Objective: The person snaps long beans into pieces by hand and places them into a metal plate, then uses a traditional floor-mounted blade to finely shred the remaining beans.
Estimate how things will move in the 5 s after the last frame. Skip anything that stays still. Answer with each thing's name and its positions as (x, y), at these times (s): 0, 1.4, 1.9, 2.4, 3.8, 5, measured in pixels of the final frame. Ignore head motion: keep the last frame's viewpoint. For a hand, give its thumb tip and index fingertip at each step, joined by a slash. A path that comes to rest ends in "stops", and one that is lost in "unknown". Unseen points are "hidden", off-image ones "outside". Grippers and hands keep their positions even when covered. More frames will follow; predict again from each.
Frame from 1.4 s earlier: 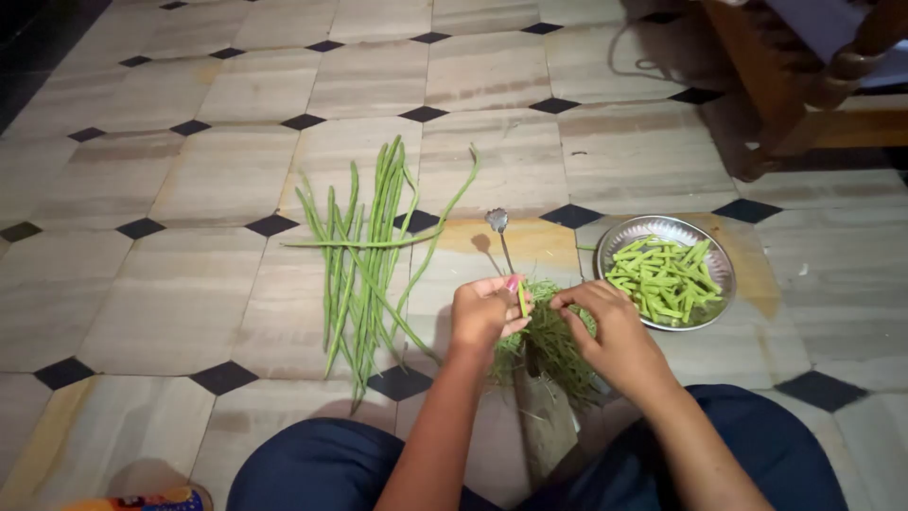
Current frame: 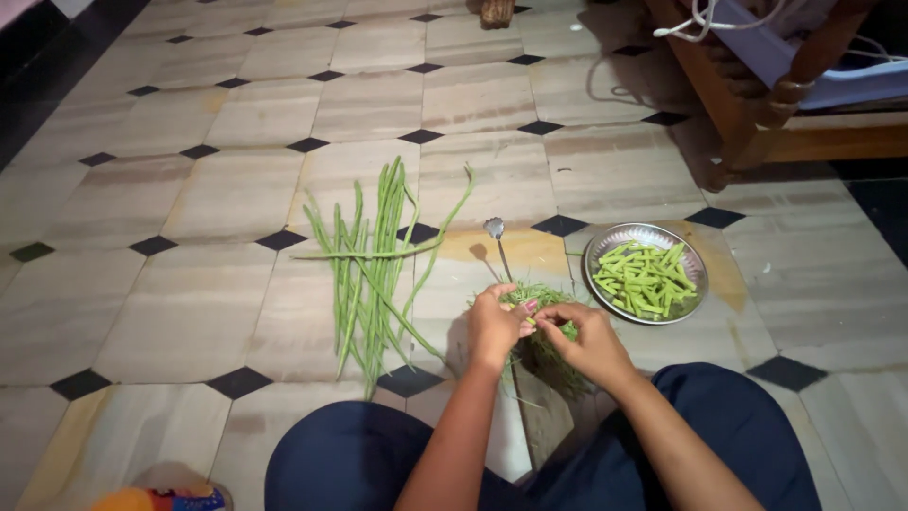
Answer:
short green bean piece: (529, 321) (535, 320) (605, 295) hidden hidden hidden
short green bean piece: hidden hidden hidden hidden (551, 304) (549, 286)
left hand: (532, 304)/(517, 287) (533, 310)/(534, 297) (528, 308)/(529, 296) (534, 309)/(540, 292) (553, 307)/(546, 304) (542, 282)/(538, 280)
right hand: (546, 326)/(542, 315) (553, 317)/(551, 303) (615, 296)/(608, 284) (625, 268)/(619, 260) (560, 316)/(552, 290) (556, 295)/(551, 279)

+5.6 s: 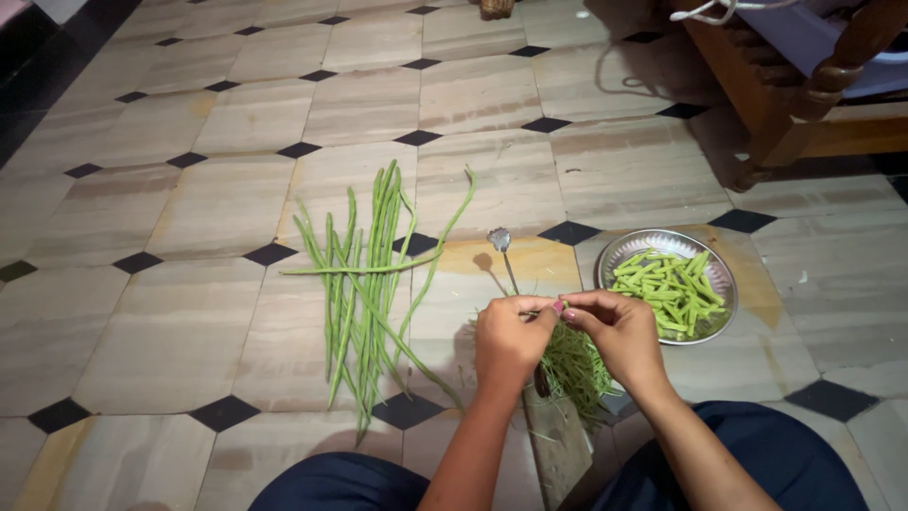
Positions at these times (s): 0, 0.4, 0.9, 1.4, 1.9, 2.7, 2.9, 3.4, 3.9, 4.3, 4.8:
left hand: (556, 307)/(551, 303) (556, 307)/(550, 304) (553, 309)/(547, 308) (520, 318)/(509, 329) (537, 307)/(529, 310) (544, 311)/(537, 310) (545, 311)/(537, 308) (538, 315)/(528, 320) (524, 316)/(510, 325) (525, 307)/(516, 313) (543, 304)/(539, 299)

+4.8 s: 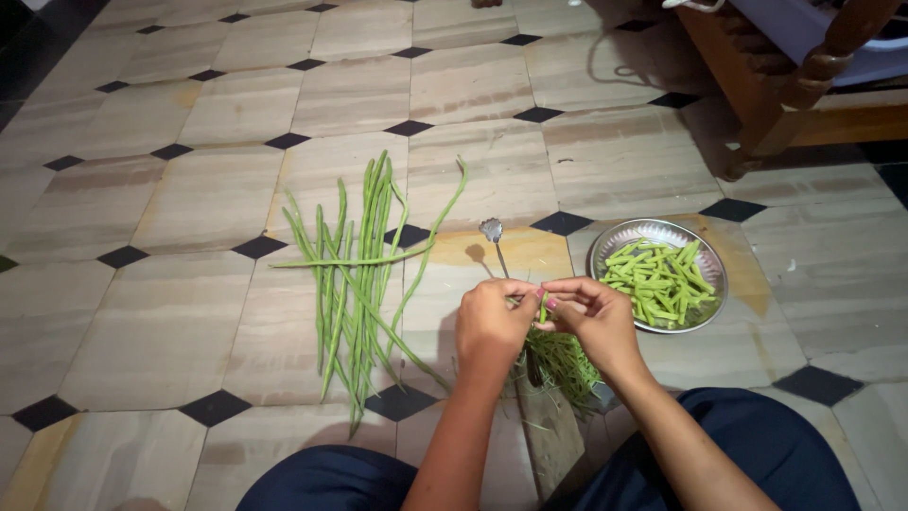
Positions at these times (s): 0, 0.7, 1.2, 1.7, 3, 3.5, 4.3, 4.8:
short green bean piece: (542, 307) (543, 308) (537, 313) (561, 288) (537, 315) (535, 310) (537, 302) (537, 300)
left hand: (536, 293)/(532, 288) (535, 297)/(531, 294) (534, 299)/(530, 298) (498, 307)/(484, 317) (532, 302)/(528, 298) (533, 300)/(527, 299) (493, 302)/(485, 308) (527, 297)/(525, 297)
right hand: (552, 301)/(545, 288) (552, 303)/(544, 291) (544, 305)/(537, 294) (575, 285)/(573, 270) (546, 306)/(537, 296) (543, 310)/(539, 294) (551, 299)/(545, 286) (545, 302)/(539, 291)

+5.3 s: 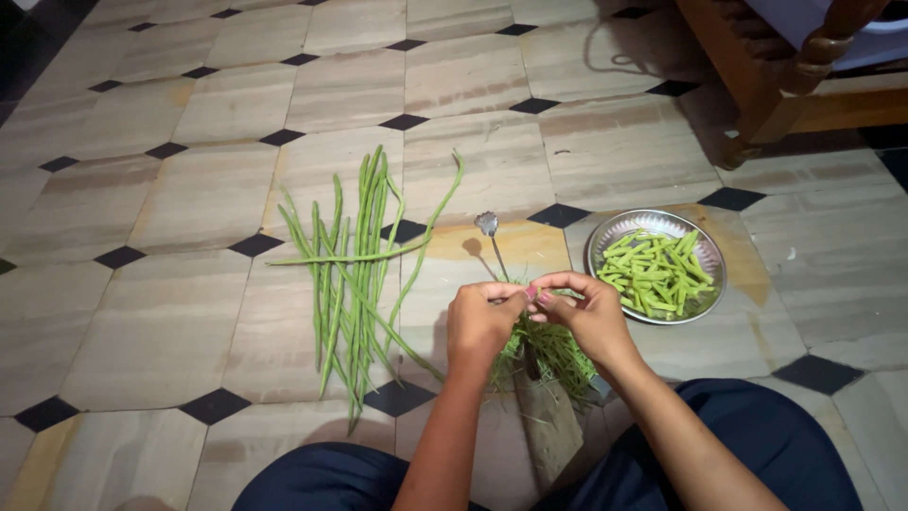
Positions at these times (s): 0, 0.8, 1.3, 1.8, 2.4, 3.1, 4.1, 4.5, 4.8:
short green bean piece: (533, 295) (534, 300) (534, 299) (534, 297) (546, 296) (540, 300) (538, 299) (577, 274) (552, 292)
left hand: (529, 291)/(523, 295) (527, 296)/(524, 294) (527, 297)/(523, 297) (523, 303)/(512, 310) (510, 298)/(495, 307) (534, 297)/(529, 297) (532, 301)/(519, 322) (504, 302)/(484, 310) (512, 299)/(491, 301)
right hand: (544, 295)/(535, 288) (543, 301)/(536, 291) (541, 301)/(535, 292) (543, 297)/(539, 290) (555, 290)/(550, 281) (546, 305)/(540, 292) (546, 300)/(541, 293) (577, 277)/(576, 261) (554, 297)/(551, 280)

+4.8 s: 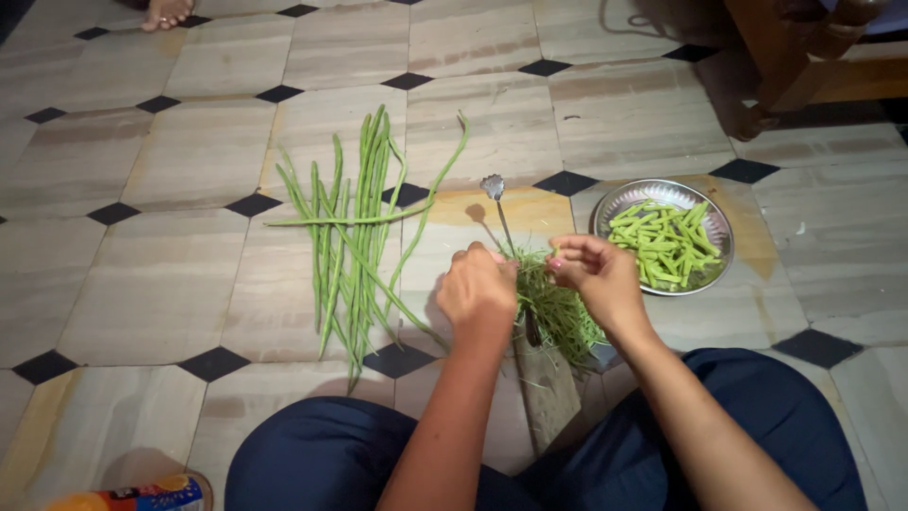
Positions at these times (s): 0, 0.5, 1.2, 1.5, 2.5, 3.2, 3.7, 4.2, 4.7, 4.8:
short green bean piece: (555, 257) (546, 261) (542, 264) (542, 269) (539, 266) (540, 267) (540, 268) (540, 272) stops
left hand: (513, 262)/(492, 265) (535, 256)/(535, 253) (534, 259)/(530, 260) (530, 263)/(530, 262) (533, 266)/(529, 268) (532, 263)/(532, 281) (531, 262)/(529, 285) (532, 269)/(528, 275) stops
right hand: (557, 263)/(554, 245) (549, 266)/(546, 260) (545, 271)/(544, 265) (546, 271)/(542, 266) (542, 277)/(542, 268) (544, 274)/(540, 261) (544, 272)/(545, 260) (540, 279)/(541, 267) stops

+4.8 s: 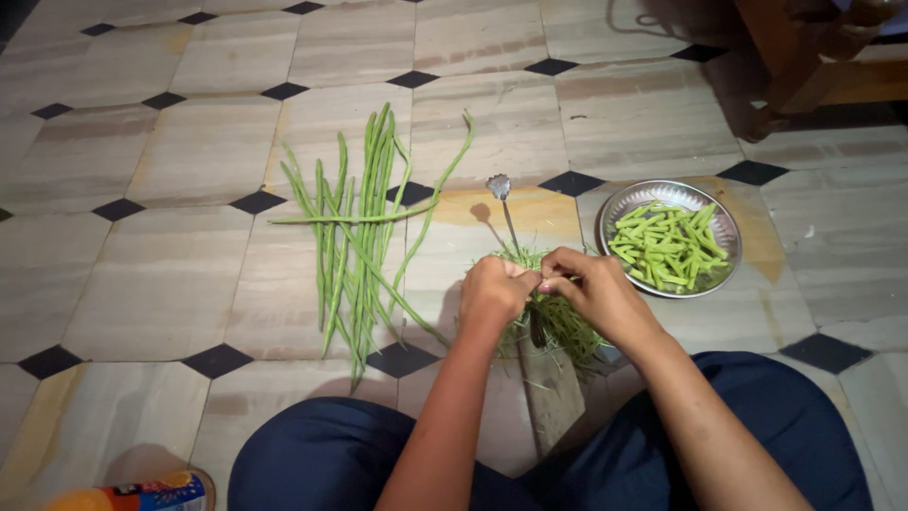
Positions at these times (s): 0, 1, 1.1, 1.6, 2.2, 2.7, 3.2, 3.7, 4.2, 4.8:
short green bean piece: (539, 280) (565, 268) (564, 269) (563, 269) (559, 271) (557, 260) (552, 267) (558, 257) stops
left hand: (538, 275)/(529, 280) (560, 274)/(559, 280) (560, 276)/(559, 279) (564, 282)/(555, 281) (556, 286)/(547, 283) (549, 282)/(541, 275) (491, 246)/(482, 250) (546, 271)/(544, 272) (553, 282)/(549, 282) (552, 278)/(549, 281)
right hand: (547, 283)/(550, 270) (573, 263)/(562, 249) (573, 263)/(563, 250) (569, 265)/(560, 252) (566, 267)/(557, 255) (563, 273)/(553, 249) (564, 276)/(550, 253) (570, 263)/(563, 251) stops

